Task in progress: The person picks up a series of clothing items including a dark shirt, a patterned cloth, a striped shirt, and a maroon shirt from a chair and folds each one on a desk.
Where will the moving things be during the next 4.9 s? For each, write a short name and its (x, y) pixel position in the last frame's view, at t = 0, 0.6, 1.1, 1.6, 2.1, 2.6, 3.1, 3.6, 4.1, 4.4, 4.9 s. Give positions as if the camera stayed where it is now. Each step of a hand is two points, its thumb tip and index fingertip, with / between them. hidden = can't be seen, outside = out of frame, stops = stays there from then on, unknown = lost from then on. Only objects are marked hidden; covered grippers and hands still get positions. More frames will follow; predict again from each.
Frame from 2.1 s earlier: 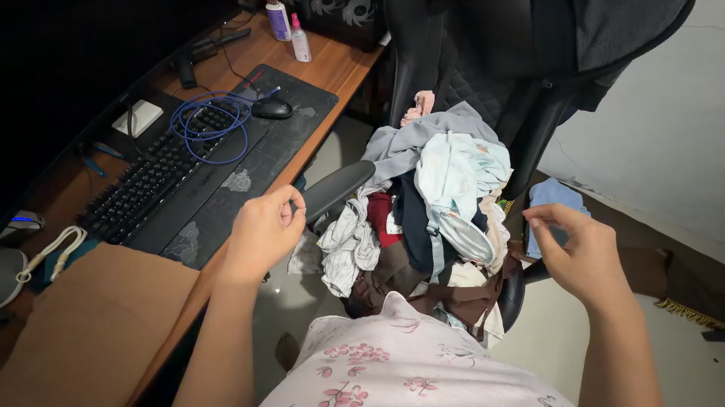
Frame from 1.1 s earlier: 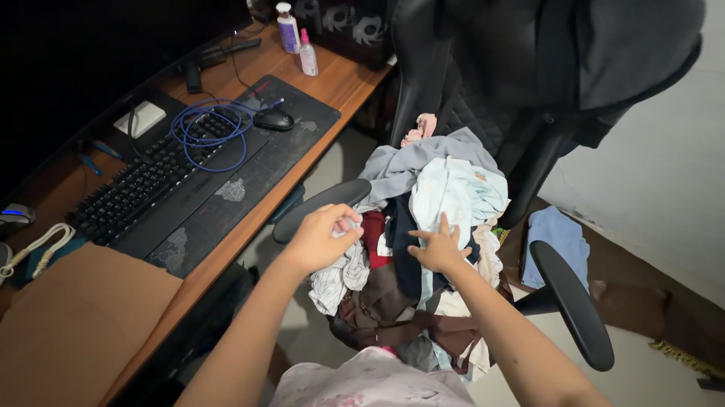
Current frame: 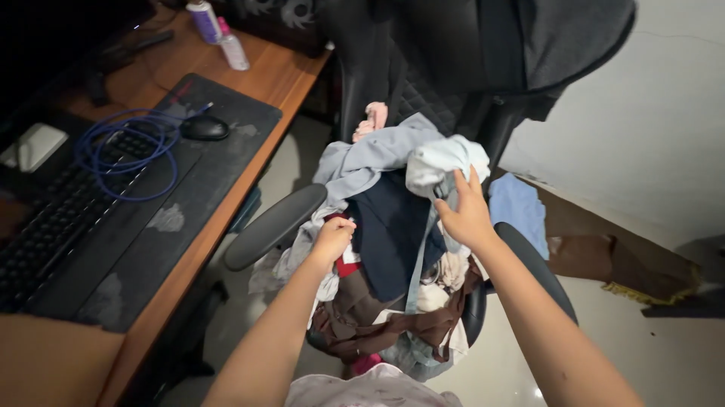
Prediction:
dark navy collared shirt: (391, 232) (378, 226) (407, 220) (395, 224) (364, 254) (346, 246) (151, 179) (17, 255) (52, 257) (45, 286) (128, 260)
pale blue fox-patterned cloth: (445, 175) (378, 322) stops
left hand: (352, 227)/(355, 228) (298, 252)/(301, 250) (326, 230)/(308, 179) (271, 170)/(292, 180) (327, 202)/(334, 215) (289, 142)/(314, 123) outside outside outside outside outside
right hand: (438, 197)/(456, 165) (381, 225)/(384, 209) (429, 177)/(411, 151) (471, 170)/(451, 159) (444, 211)/(439, 173) (361, 191)/(360, 166) outside (90, 142)/(102, 150) outside (258, 37)/outside (186, 7)/outside

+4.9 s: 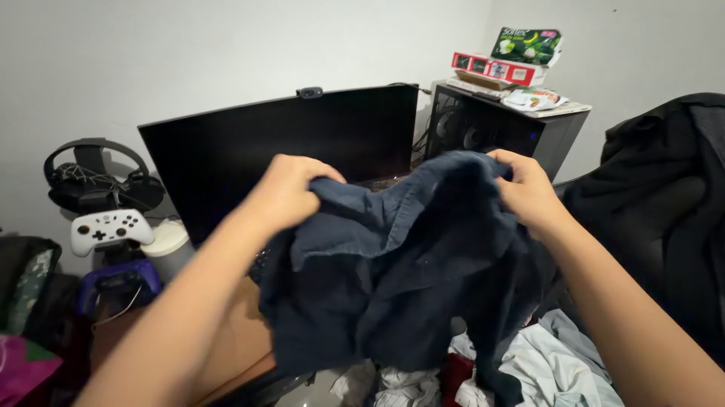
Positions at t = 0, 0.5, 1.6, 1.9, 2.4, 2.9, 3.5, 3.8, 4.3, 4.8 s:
dark navy collared shirt: (402, 266) (409, 281) (406, 258) (403, 269) (340, 215) (323, 208) (307, 226) (305, 220) (326, 218) (300, 203)
left hand: (311, 198)/(339, 180) (351, 219)/(343, 207) (353, 159)/(351, 158) (408, 199)/(407, 180) (305, 80)/(296, 61) (307, 84)/(309, 72) (260, 82)/(263, 73) (257, 77)/(238, 58) (314, 78)/(289, 60) (207, 97)/(198, 86)
right hand: (485, 182)/(473, 171) (493, 184)/(484, 181) (439, 157)/(444, 151) (400, 167)/(400, 159) (436, 242)/(435, 233) (355, 224)/(352, 208) (388, 219)/(391, 215) (404, 231)/(413, 227) (310, 274)/(323, 268) (418, 183)/(418, 184)

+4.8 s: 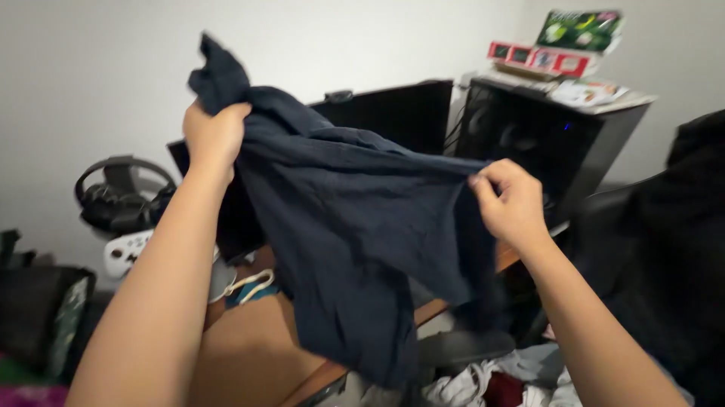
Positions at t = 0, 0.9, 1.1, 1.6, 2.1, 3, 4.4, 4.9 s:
dark navy collared shirt: (346, 215) (343, 207) (323, 165) (309, 261) (291, 302) (306, 245) (348, 256) (419, 313)
left hand: (248, 107)/(236, 96) (227, 115)/(216, 120) (161, 65)/(151, 67) (101, 285)/(108, 271) (104, 401)/(104, 391) (258, 228)/(218, 221) (316, 266)/(339, 269) (428, 312)/(458, 310)
right hand: (472, 189)/(471, 190) (464, 172)/(472, 160) (499, 122)/(494, 98) (478, 227)/(467, 217) (376, 215)/(368, 207) (316, 312)/(311, 310) (350, 243)/(336, 211) (434, 310)/(450, 272)

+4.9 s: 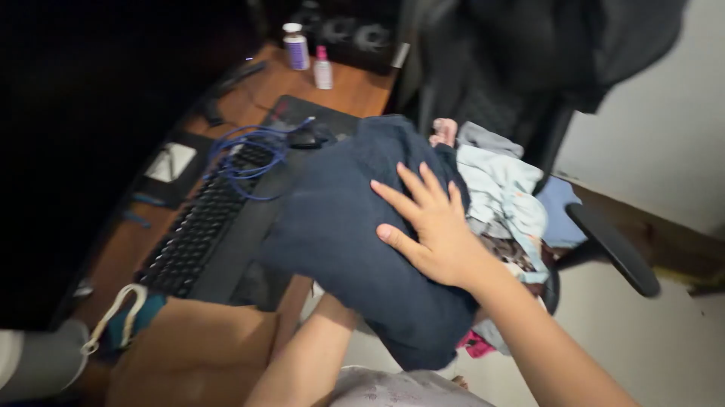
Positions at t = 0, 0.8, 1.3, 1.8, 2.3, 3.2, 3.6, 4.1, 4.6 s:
dark navy collared shirt: (362, 237) (642, 281) (721, 322) (662, 269) (652, 225) (567, 208) (574, 214) stops
left hand: (363, 228)/(384, 206) outside (720, 224)/outside (679, 228)/(673, 232) (680, 193)/(667, 196) (612, 215)/(599, 192) (605, 211)/(590, 199) (669, 190)/(648, 186) (660, 270)/(635, 260)
right hand: (388, 230)/(382, 183) outside/(718, 345) outside outside outside (600, 219)/(594, 200) (611, 208)/(603, 198) (694, 193)/(678, 190) (720, 226)/(698, 224)

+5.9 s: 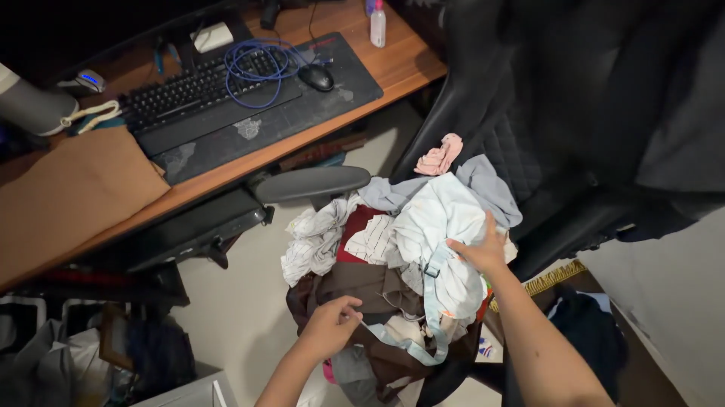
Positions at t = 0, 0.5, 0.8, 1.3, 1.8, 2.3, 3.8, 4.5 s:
pale blue fox-patterned cloth: (444, 240) (426, 256) (395, 253) (287, 224) (243, 182) (307, 196) (476, 254) (499, 226)
left hand: (359, 318)/(358, 305) (386, 282)/(390, 290) (369, 234)/(384, 241) (260, 138)/(298, 135) (298, 189)/(324, 155) (387, 159)/(395, 135) outside outside
right hand: (453, 243)/(488, 217) (390, 318)/(386, 302) (421, 277)/(425, 246) (305, 218)/(299, 203) (360, 189)/(352, 184) (480, 234)/(482, 217) (562, 222)/(641, 193) (702, 246)/(706, 227)

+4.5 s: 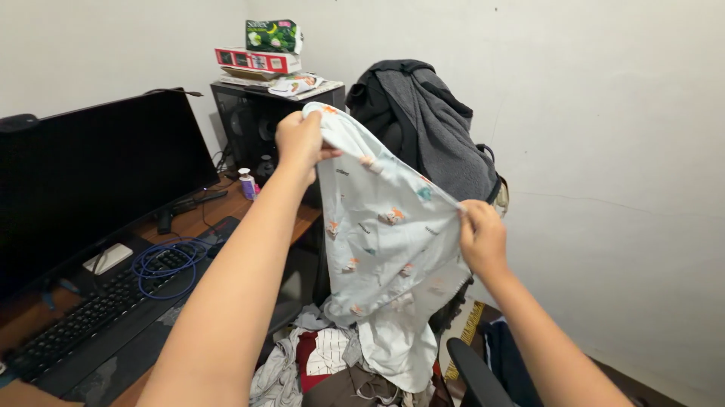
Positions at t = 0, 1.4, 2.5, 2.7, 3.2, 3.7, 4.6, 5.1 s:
pale blue fox-patterned cloth: (385, 237) (359, 162) (399, 249) (407, 245) (422, 230) (370, 216) (364, 350) (366, 306)
left hand: (317, 118)/(328, 122) (257, 89)/(266, 88) (318, 196)/(304, 130) (380, 253)/(379, 205) (386, 288)/(382, 262) (256, 121)/(239, 114) (253, 374)/(278, 366) (301, 309)/(319, 326)
right hand: (463, 212)/(461, 205) (473, 67)/(468, 57) (446, 101)/(438, 103) (433, 111)/(419, 115) (471, 95)/(466, 105) (474, 106)/(467, 113) (499, 361)/(497, 362) (436, 284)/(416, 297)

